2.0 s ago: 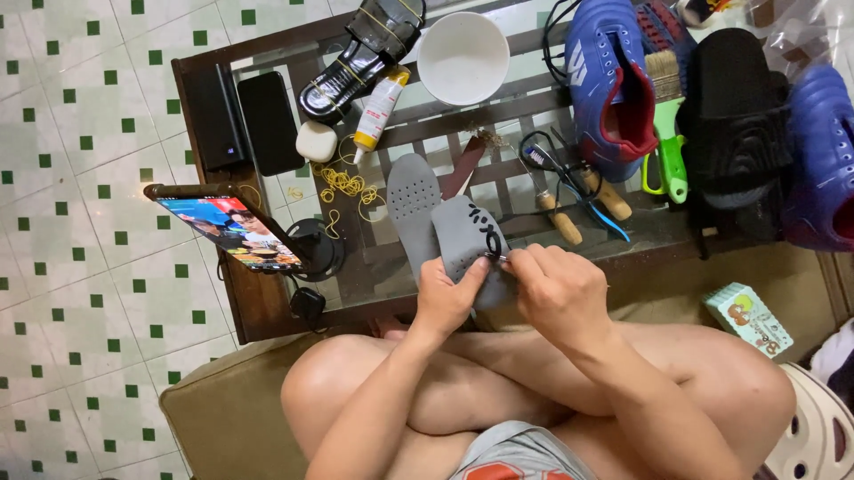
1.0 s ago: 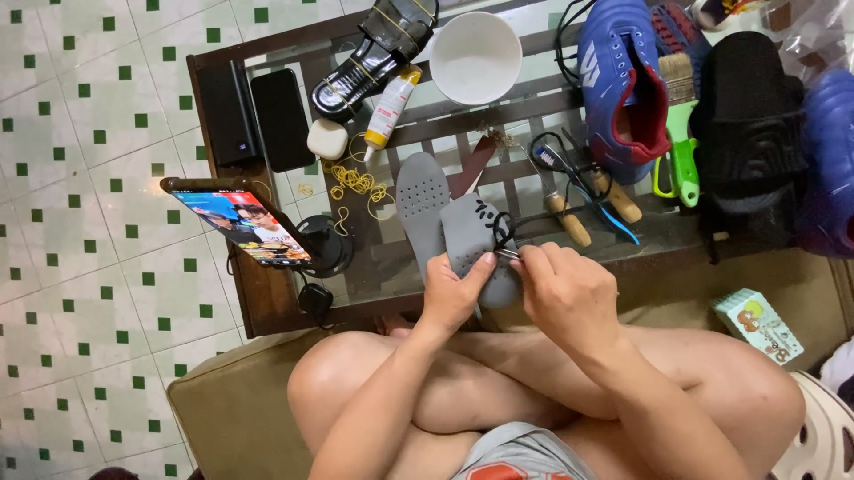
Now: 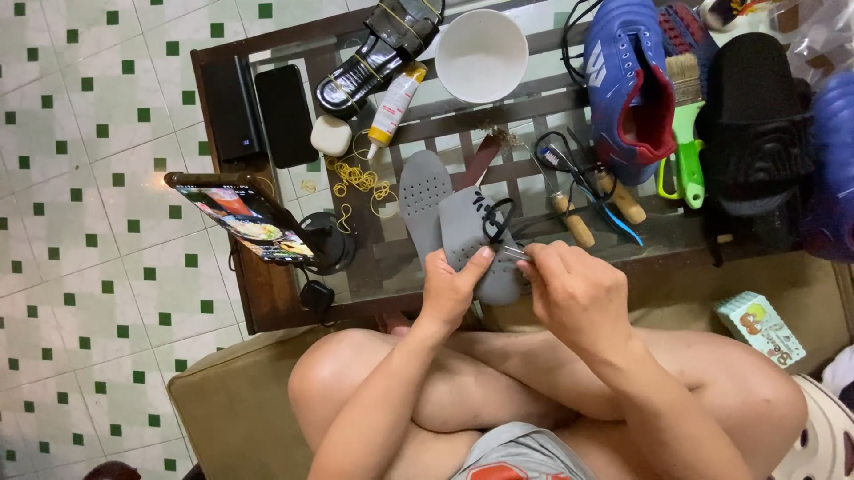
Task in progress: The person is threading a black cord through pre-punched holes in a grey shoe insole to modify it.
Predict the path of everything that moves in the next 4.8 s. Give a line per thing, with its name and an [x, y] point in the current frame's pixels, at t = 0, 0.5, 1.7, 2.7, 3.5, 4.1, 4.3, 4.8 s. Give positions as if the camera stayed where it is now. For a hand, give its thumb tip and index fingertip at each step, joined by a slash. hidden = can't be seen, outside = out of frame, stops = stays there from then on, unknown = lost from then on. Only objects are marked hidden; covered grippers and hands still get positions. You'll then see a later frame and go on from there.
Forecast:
black cord: [495, 219] [502, 219] [510, 225] [513, 228] [510, 219] [513, 224] stops
left hand: [488, 247]/[491, 254] [491, 252]/[493, 255] [494, 254]/[496, 260] [496, 259]/[499, 268] [493, 252]/[495, 257] [499, 260]/[502, 272] stops

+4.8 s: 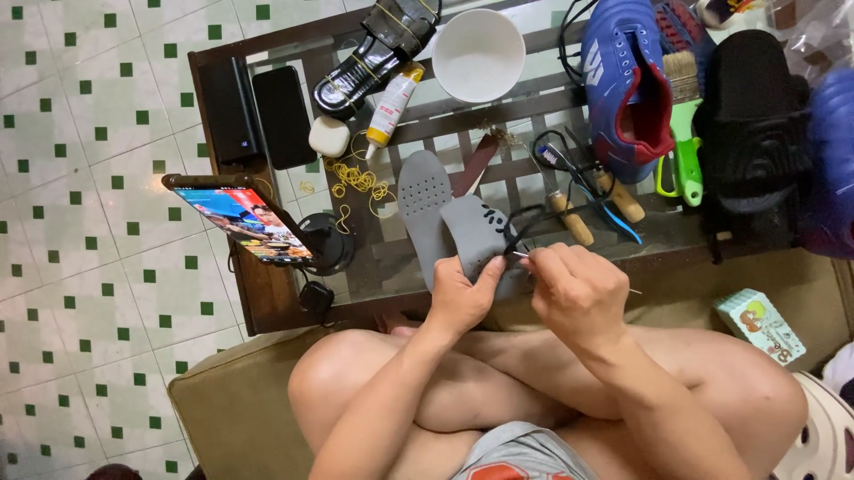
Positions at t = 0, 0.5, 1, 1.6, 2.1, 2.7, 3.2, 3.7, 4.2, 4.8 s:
grey perforated insole: [479, 244] [471, 240] [463, 238] [458, 239] [460, 237] [473, 243] stops
black cord: [512, 225] [489, 208] [478, 204] [484, 212] [493, 215] [504, 219] [499, 219] [498, 222] [506, 224] [497, 220]
metal tweezers: [526, 256] [557, 230] [553, 220] [501, 246] [501, 246] [518, 249] [509, 250] [509, 250] [520, 251] [507, 248]
left hand: [497, 259]/[498, 278] [484, 242]/[485, 252] [469, 235]/[475, 243] [476, 242]/[479, 256] [484, 249]/[487, 263] [488, 254]/[489, 270] [486, 247]/[487, 256] [491, 251]/[492, 267] [491, 253]/[492, 271] [486, 249]/[487, 258]
right hand: [536, 254]/[532, 261] [550, 231]/[554, 233] [543, 222]/[540, 232] [509, 254]/[506, 238] [509, 251]/[507, 236] [521, 248]/[522, 250] [517, 256]/[518, 249] [516, 254]/[520, 247] [525, 251]/[526, 250] [513, 257]/[518, 245]

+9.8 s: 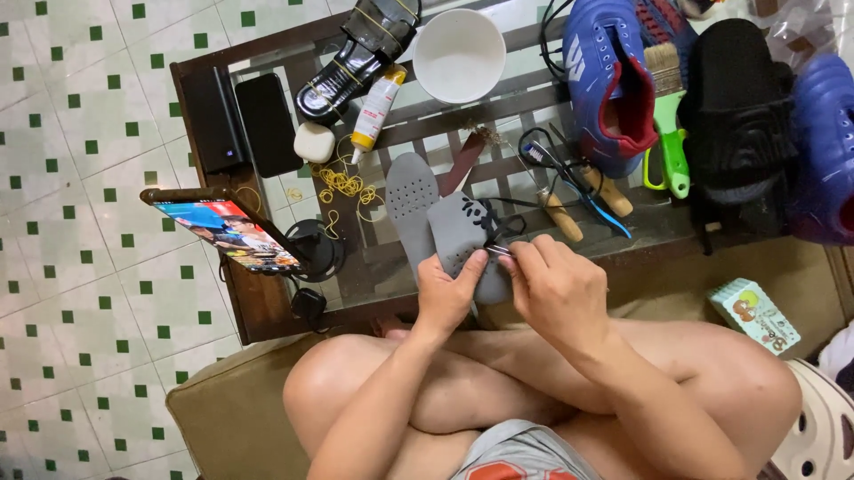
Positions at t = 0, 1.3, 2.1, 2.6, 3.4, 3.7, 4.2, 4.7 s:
metal tweezers: [502, 251] [502, 250] [519, 252] [502, 252] [512, 254] [523, 242] [499, 250] [498, 252]
right hand: [507, 254]/[513, 249] [506, 257]/[512, 250] [524, 249]/[526, 253] [507, 258]/[514, 251] [517, 254]/[521, 258] [528, 247]/[535, 245] [518, 260]/[507, 244] [508, 249]/[507, 244]

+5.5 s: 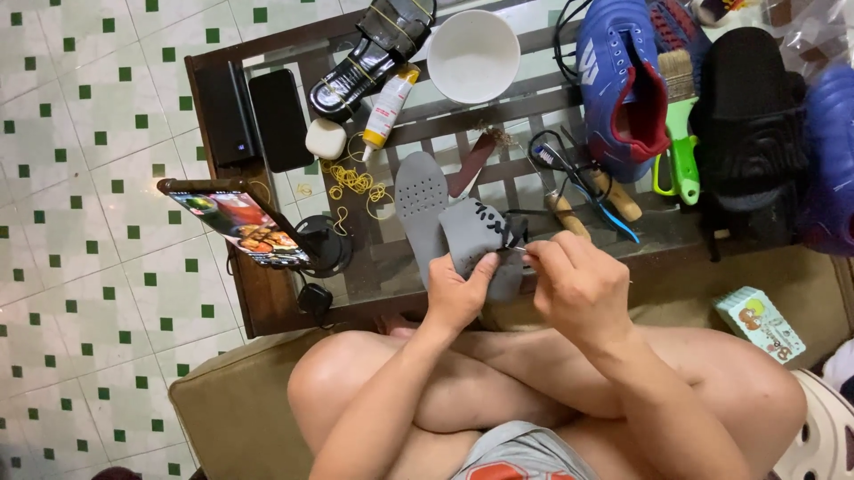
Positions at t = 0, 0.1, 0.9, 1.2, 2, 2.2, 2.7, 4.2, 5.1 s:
right hand: [531, 249]/[530, 251] [536, 248]/[533, 248] [517, 258]/[525, 250] [513, 257]/[523, 253] [526, 254]/[534, 255] [524, 259]/[529, 258] [525, 256]/[533, 267] [527, 255]/[533, 266] [520, 260]/[524, 257]

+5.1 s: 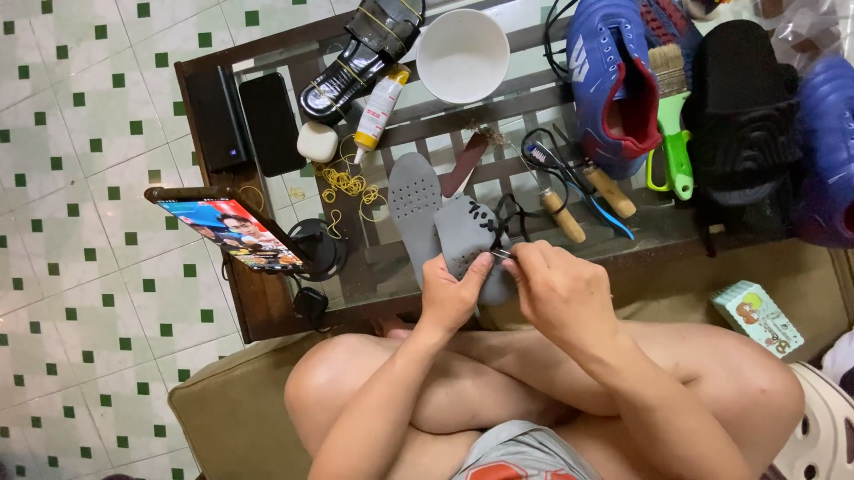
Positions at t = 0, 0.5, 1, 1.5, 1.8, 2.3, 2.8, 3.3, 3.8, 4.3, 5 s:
metal tweezers: [506, 255] [523, 253] [506, 257] [505, 259] [520, 254] [510, 256] [510, 261] [523, 255] [512, 258] [509, 263] [529, 248]
right hand: [512, 259]/[516, 256] [526, 251]/[527, 256] [513, 260]/[519, 257] [512, 257]/[518, 266] [525, 253]/[526, 255] [516, 260]/[520, 252] [516, 257]/[522, 266] [523, 254]/[527, 256] [514, 259]/[525, 261] [515, 260]/[523, 271] [537, 250]/[540, 247]

